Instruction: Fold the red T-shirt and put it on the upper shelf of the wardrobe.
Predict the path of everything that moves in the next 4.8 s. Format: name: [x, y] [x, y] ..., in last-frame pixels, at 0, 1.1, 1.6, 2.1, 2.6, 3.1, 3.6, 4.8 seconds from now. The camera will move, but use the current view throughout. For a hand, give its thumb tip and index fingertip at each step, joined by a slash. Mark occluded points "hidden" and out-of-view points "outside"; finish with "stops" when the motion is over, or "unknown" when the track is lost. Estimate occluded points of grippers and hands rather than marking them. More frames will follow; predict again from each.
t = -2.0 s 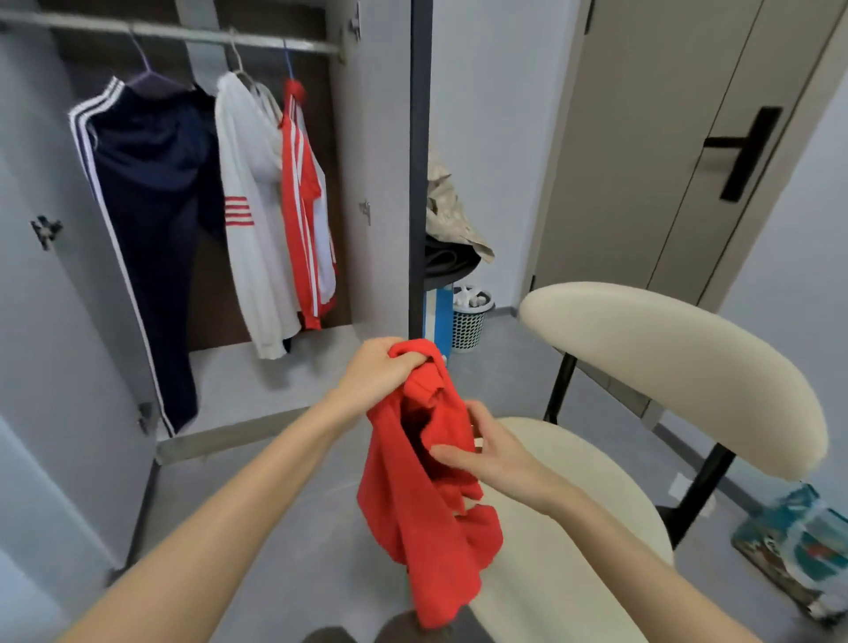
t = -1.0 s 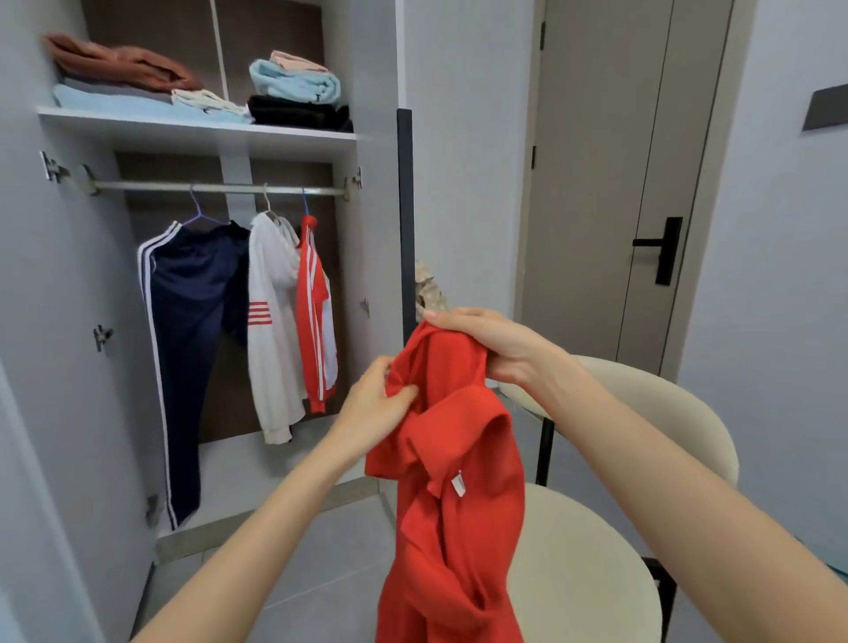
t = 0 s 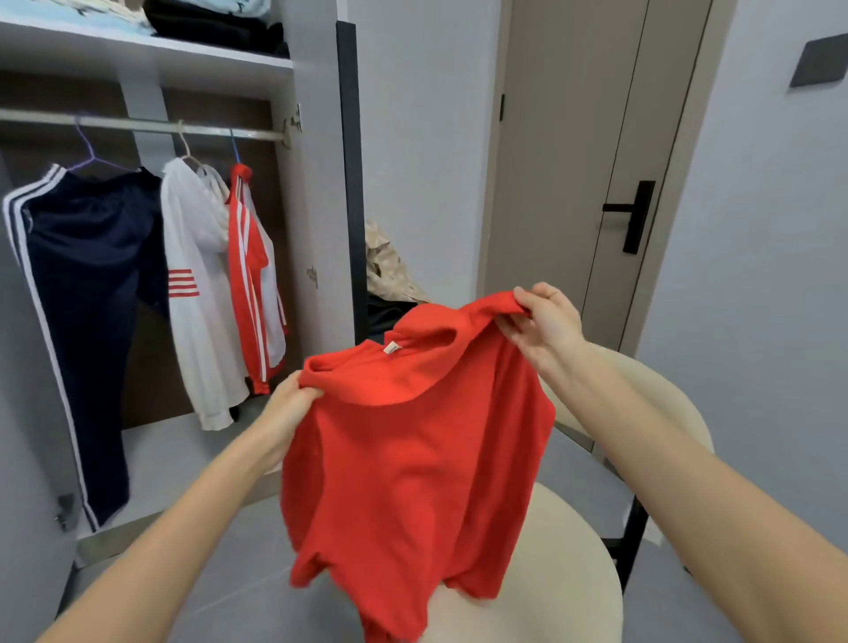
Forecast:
red T-shirt: [417, 451] [476, 533] [487, 569] [489, 579] [486, 583] [469, 592] [484, 591] [490, 581]
left hand: [324, 386]/[336, 375] [450, 545]/[464, 532] outside [402, 617]/[386, 596] [407, 611]/[401, 612] [342, 628]/[335, 631] [418, 567]/[413, 570] [450, 579]/[439, 542]
right hand: [507, 299]/[527, 290] [592, 512]/[583, 501] [620, 611]/[603, 586] outside outside outside [501, 619]/[492, 612] [531, 599]/[523, 576]

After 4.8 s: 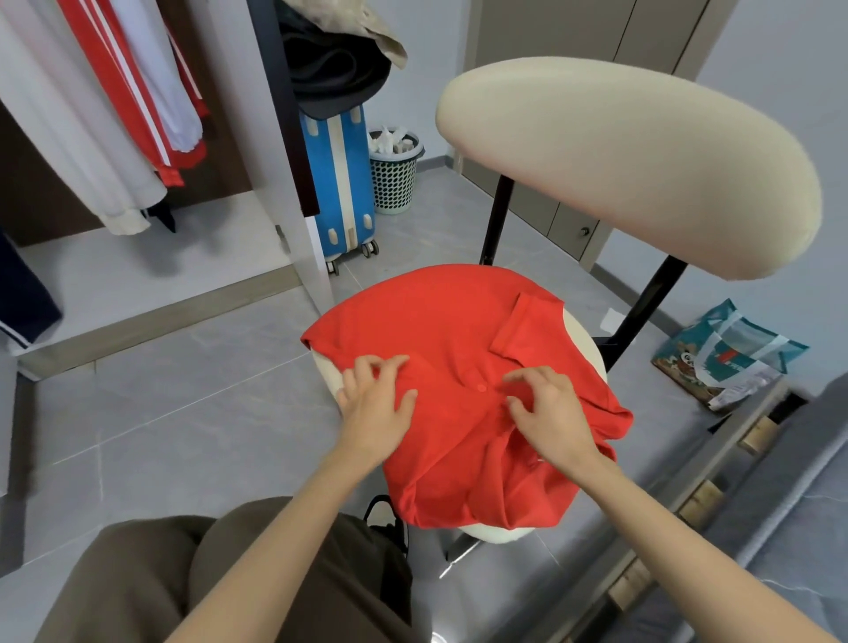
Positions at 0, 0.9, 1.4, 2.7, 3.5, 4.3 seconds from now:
red T-shirt: [464, 384] [465, 388] [459, 383] [456, 384] [484, 411] [447, 362]
left hand: [415, 384]/[402, 346] [482, 533]/[494, 451] [533, 529]/[506, 434] [450, 485]/[489, 427] [552, 492]/[579, 493] [422, 369]/[422, 341]
right hand: [511, 400]/[504, 377] [617, 452]/[571, 407] [521, 364]/[519, 340] [591, 448]/[563, 404] [685, 430]/[683, 448] [505, 341]/[497, 316]

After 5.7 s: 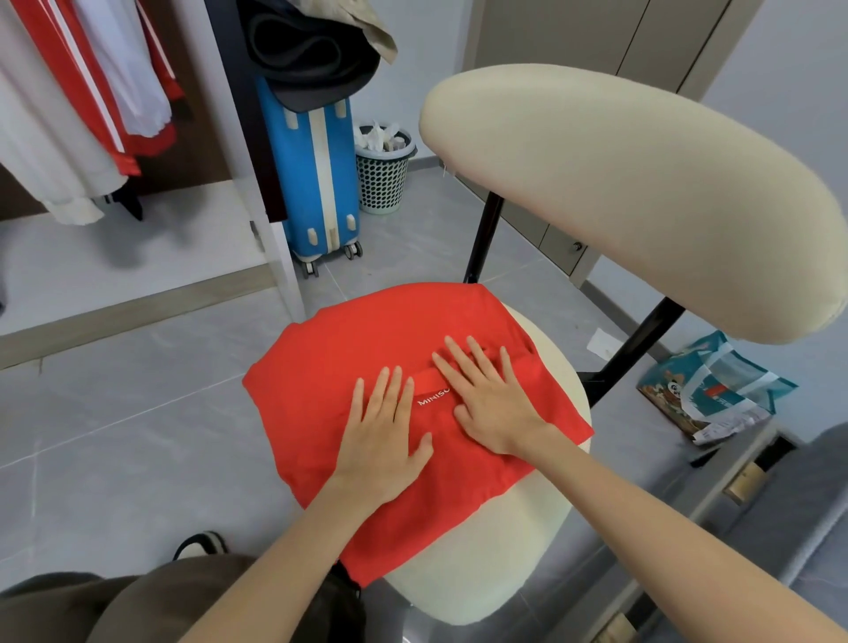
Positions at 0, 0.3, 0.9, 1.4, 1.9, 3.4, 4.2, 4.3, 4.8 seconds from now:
red T-shirt: [411, 404] [412, 406] [412, 407] [432, 452] [461, 489] [443, 446] [440, 471] stops
left hand: [426, 433]/[405, 382] [454, 454]/[406, 391] [374, 615]/[400, 486] [412, 576]/[434, 531] [378, 449]/[372, 436] [415, 410]/[420, 373] [392, 451]/[367, 434] [404, 455]/[349, 432] [392, 437]/[385, 427]
right hand: [459, 402]/[436, 350] [459, 402]/[455, 349] [559, 448]/[516, 406] [641, 466]/[614, 453] [588, 390]/[582, 394] [466, 509]/[467, 449] [486, 424]/[510, 397] [489, 434]/[521, 425] [484, 422]/[486, 415]

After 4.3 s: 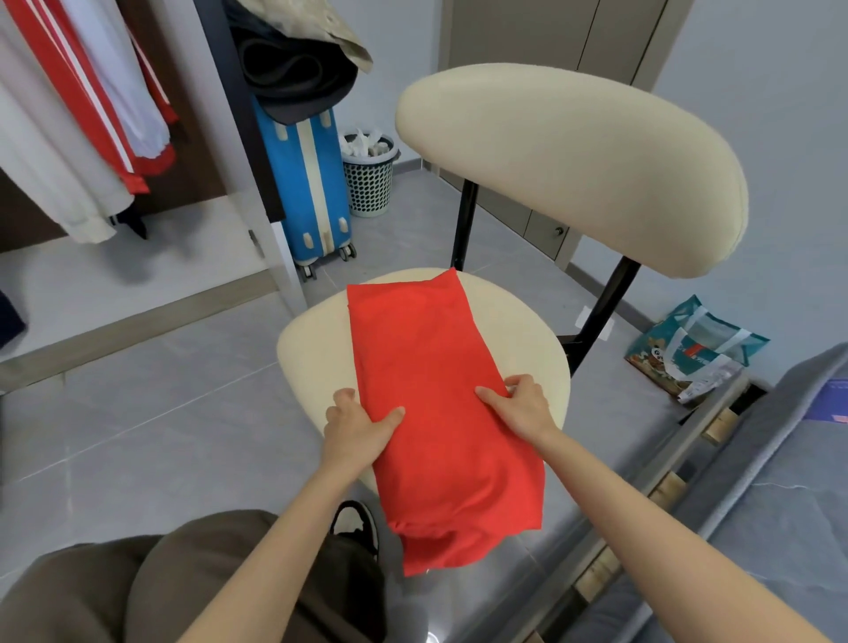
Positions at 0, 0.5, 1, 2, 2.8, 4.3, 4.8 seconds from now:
red T-shirt: [437, 418] [438, 416] [459, 362] [450, 396] [429, 397] [427, 402] [354, 372]
left hand: [403, 405]/[354, 393] [392, 391]/[386, 385] [385, 330]/[374, 295] [410, 365]/[374, 355] [386, 352]/[374, 339] [411, 366]/[381, 332] [325, 333]/[305, 300]
right hand: [476, 386]/[506, 380] [471, 374]/[473, 371] [544, 310]/[540, 282] [493, 352]/[495, 375] [474, 388]/[486, 387] [449, 370]/[470, 343] [374, 333]/[386, 299]

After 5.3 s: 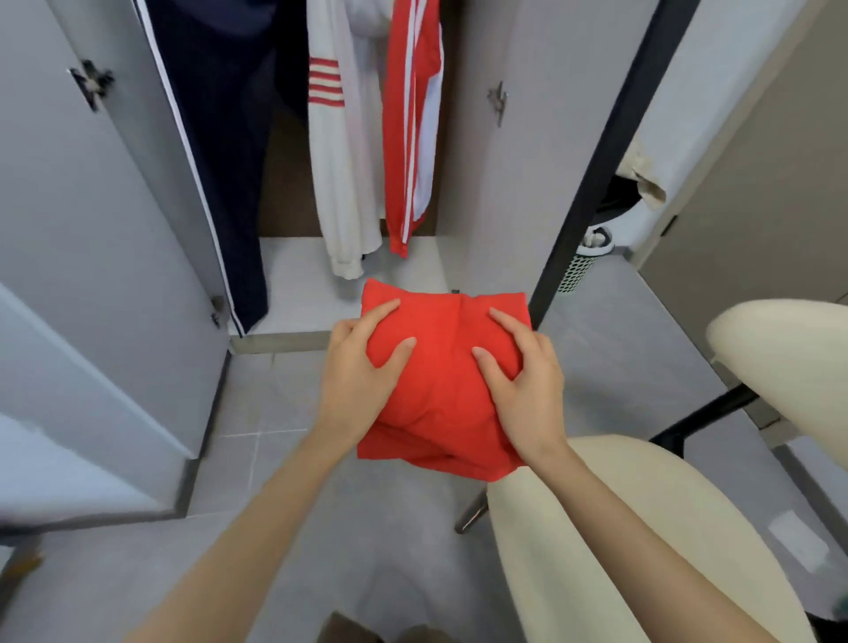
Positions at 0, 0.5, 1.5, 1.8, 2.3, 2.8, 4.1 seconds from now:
red T-shirt: [444, 378] outside outside outside outside outside outside
right hand: [477, 347]/[489, 310] outside unknown

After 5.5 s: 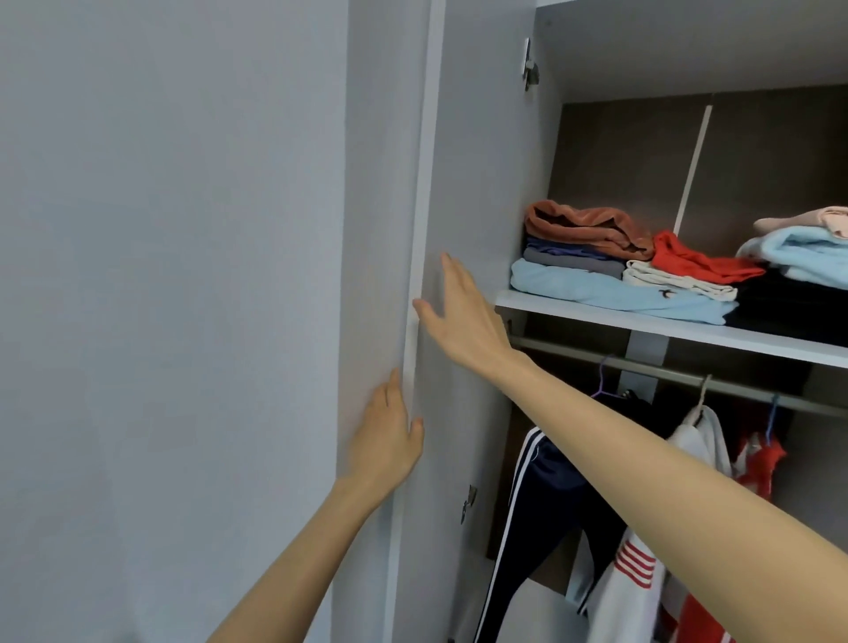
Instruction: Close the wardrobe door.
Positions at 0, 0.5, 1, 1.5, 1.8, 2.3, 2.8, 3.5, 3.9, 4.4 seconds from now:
plain light grey wardrobe door: [461, 358] [458, 369] [544, 347] [584, 318] [577, 316] [571, 316] [574, 316] [581, 369] stops
left hand: [418, 411]/[391, 365] [433, 432]/[411, 376] [576, 463]/[583, 398] [627, 429]/[650, 381] [636, 418]/[656, 373] [639, 409]/[651, 366] [649, 395]/[654, 354] outside outside outside
right hand: [420, 298]/[446, 250] [419, 309]/[455, 249] [595, 332]/[607, 288] [699, 320]/[693, 295] [702, 315]/[707, 291] [697, 311]/[701, 291] [712, 323]/[710, 307] outside outside outside

